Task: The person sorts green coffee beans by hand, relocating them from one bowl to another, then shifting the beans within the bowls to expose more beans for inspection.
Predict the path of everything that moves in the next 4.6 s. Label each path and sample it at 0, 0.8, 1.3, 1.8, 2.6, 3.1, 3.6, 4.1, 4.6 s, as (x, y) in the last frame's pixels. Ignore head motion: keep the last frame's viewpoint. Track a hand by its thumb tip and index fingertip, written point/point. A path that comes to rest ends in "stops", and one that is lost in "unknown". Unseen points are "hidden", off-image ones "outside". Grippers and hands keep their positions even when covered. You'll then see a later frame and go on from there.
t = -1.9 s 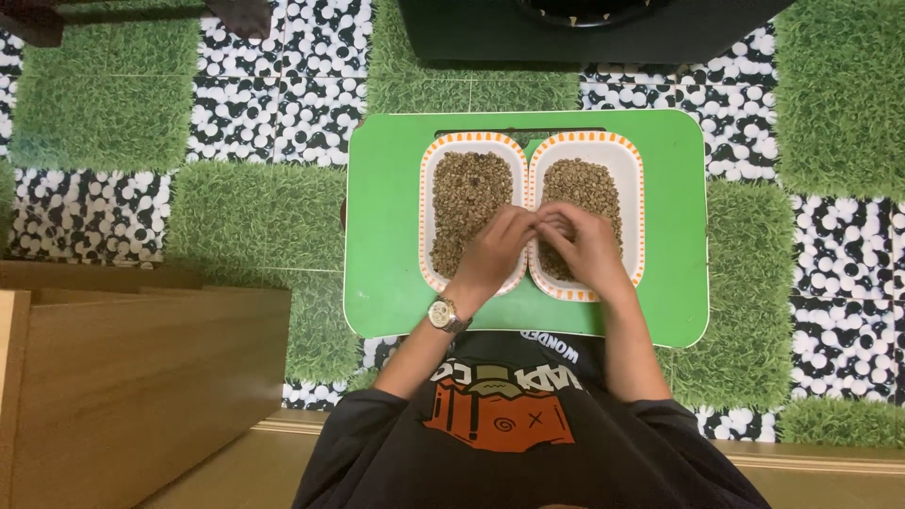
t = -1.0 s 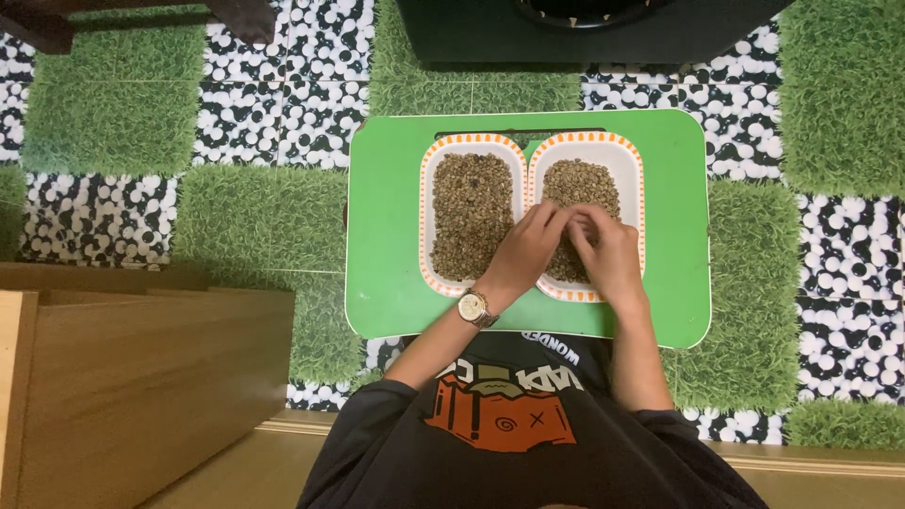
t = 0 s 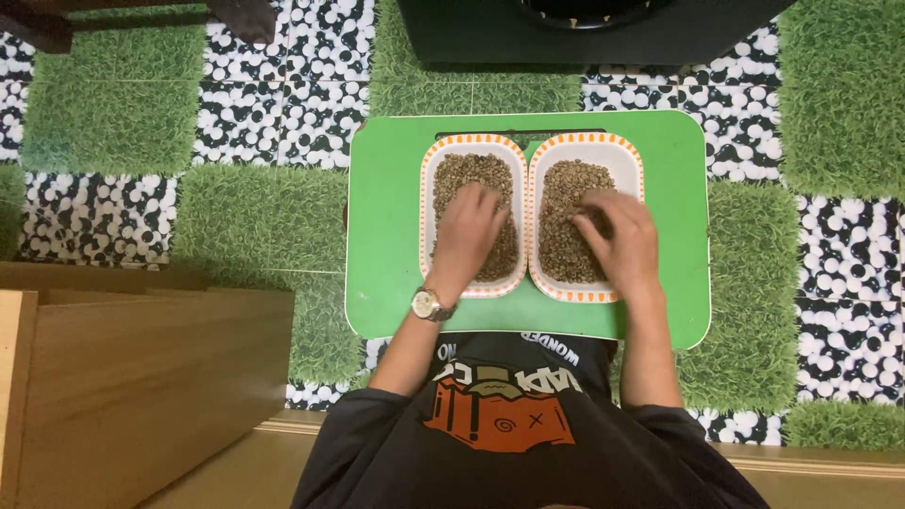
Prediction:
left hand: (505, 207)/(497, 196) (467, 225)/(440, 175) (462, 234)/(439, 188) (460, 233)/(437, 187) (459, 229)/(431, 185) (460, 230)/(427, 187) (444, 223)/(434, 191) (444, 218)/(443, 202) (457, 217)/(448, 208)
right hand: (575, 217)/(582, 202) (595, 214)/(618, 174) (586, 228)/(615, 184) (595, 230)/(615, 183) (589, 231)/(614, 186) (589, 234)/(613, 187) (589, 230)/(617, 186) (605, 232)/(633, 180) (584, 236)/(616, 182)

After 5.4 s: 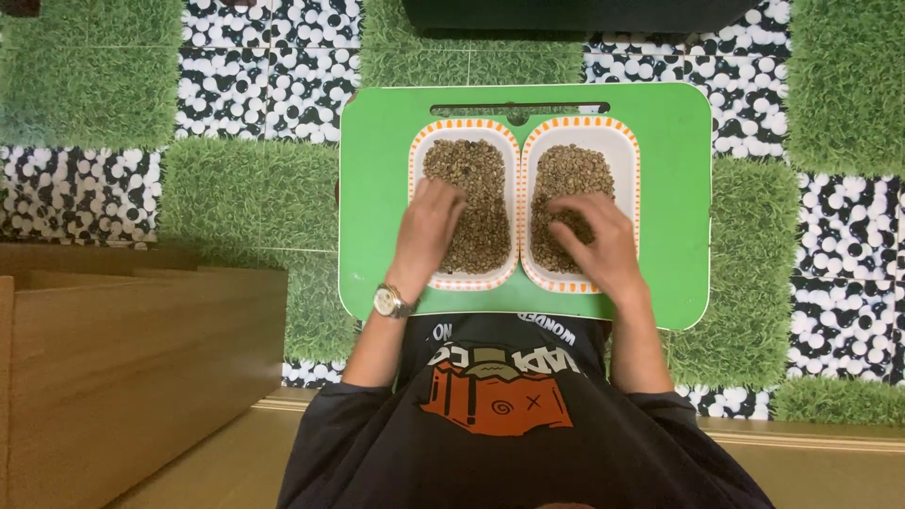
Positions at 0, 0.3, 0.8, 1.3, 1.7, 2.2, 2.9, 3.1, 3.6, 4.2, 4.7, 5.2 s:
left hand: (464, 200)/(464, 197) (522, 233)/(518, 228) (532, 231)/(531, 227) (554, 232)/(552, 223) (477, 231)/(464, 209) (465, 225)/(462, 208) (466, 220)/(464, 184) (466, 220)/(466, 183) (467, 211)/(468, 184) (467, 207)/(472, 195) (472, 211)/(475, 204) (468, 210)/(470, 197)
right hand: (553, 224)/(551, 204) (519, 236)/(521, 224) (537, 233)/(536, 227) (572, 212)/(577, 202) (528, 225)/(526, 212) (484, 232)/(481, 210) (481, 216)/(476, 204) (482, 216)/(477, 199) (484, 211)/(474, 193) (484, 213)/(478, 195) (449, 238)/(464, 197) (492, 201)/(489, 197)

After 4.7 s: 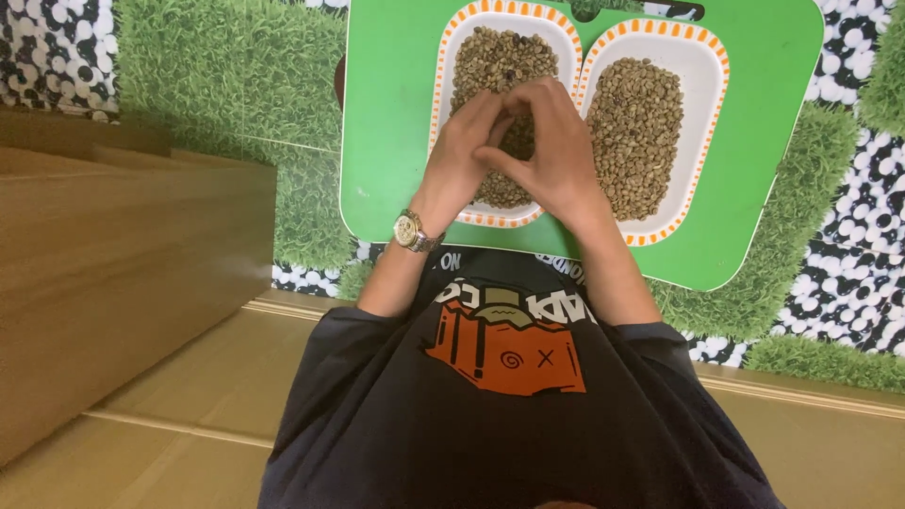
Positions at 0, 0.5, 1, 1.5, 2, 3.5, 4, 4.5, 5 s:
left hand: (509, 124)/(515, 115) (503, 121)/(510, 104) (481, 98)/(486, 83) (489, 94)/(497, 76) (486, 89)/(499, 89) (617, 190)/(618, 172) (466, 98)/(467, 70) (444, 78)/(457, 48) (466, 58)/(470, 33)
right hand: (475, 155)/(504, 103) (537, 114)/(534, 108) (542, 111)/(544, 93) (528, 86)/(535, 86) (538, 102)/(548, 106) (634, 147)/(643, 143) (570, 111)/(569, 89) (509, 55)/(506, 35) (502, 49)/(499, 32)

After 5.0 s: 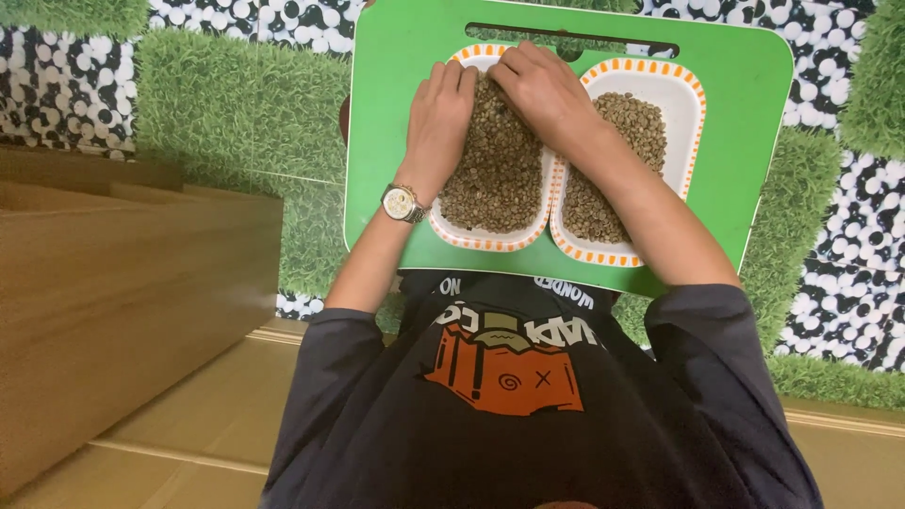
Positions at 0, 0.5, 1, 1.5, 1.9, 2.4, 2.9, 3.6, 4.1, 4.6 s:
left hand: (468, 97)/(472, 75) (467, 97)/(471, 86) (470, 92)/(472, 88) (467, 95)/(474, 97) (469, 101)/(479, 101) (521, 148)/(528, 143) (598, 182)/(596, 186) (585, 192)/(608, 182) (499, 213)/(487, 183) (495, 210)/(484, 183)
right hand: (501, 88)/(498, 73) (504, 93)/(496, 79) (513, 86)/(503, 81) (515, 102)/(518, 107) (574, 134)/(573, 130) (616, 162)/(617, 156) (626, 175)/(626, 170) (625, 195)/(625, 186) (585, 210)/(592, 199) (522, 218)/(536, 178)

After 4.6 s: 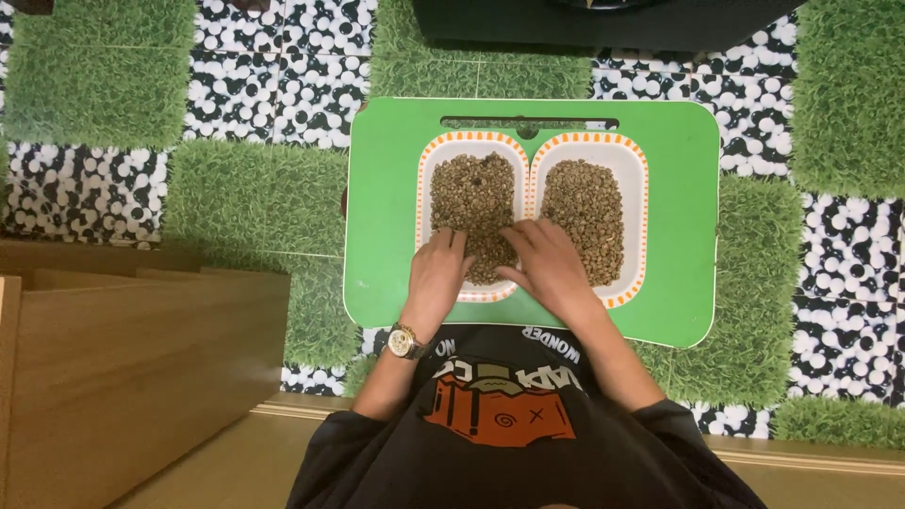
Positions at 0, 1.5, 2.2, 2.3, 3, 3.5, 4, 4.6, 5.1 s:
left hand: (474, 262)/(462, 239) (466, 238)/(468, 208) (457, 230)/(459, 210) (456, 229)/(458, 210) (462, 227)/(472, 217) (478, 233)/(482, 222) (566, 279)/(579, 248) (468, 225)/(467, 207) (465, 222)/(469, 209)
right hand: (495, 265)/(503, 230) (487, 235)/(482, 213) (480, 227)/(470, 214) (479, 229)/(469, 216) (482, 226)/(483, 222) (556, 239)/(551, 234) (588, 240)/(589, 236) (505, 223)/(504, 212) (485, 223)/(484, 210)

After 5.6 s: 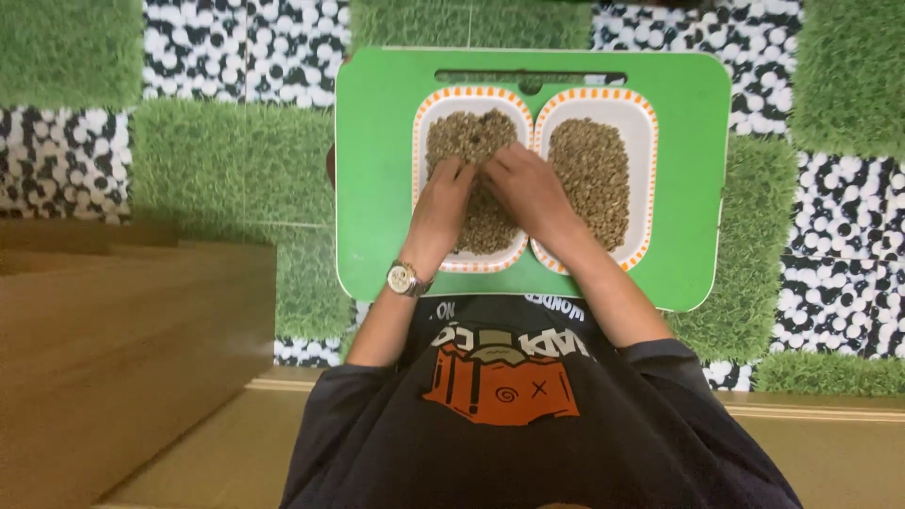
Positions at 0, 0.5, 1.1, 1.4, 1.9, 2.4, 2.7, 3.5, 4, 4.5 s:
left hand: (462, 175)/(473, 181) (466, 183)/(467, 182) (484, 185)/(472, 187) (539, 207)/(533, 208) (517, 221)/(501, 199) (458, 235)/(445, 219) (454, 228)/(453, 206) (460, 205)/(458, 178) (455, 206)/(457, 181) (453, 205)/(455, 185)
right hand: (488, 182)/(493, 178) (525, 189)/(522, 183) (580, 191)/(582, 186) (578, 188)/(584, 185) (559, 199)/(563, 191) (497, 234)/(485, 198) (491, 218)/(481, 198) (470, 205)/(457, 168) (482, 207)/(470, 172) (472, 199)/(467, 182)

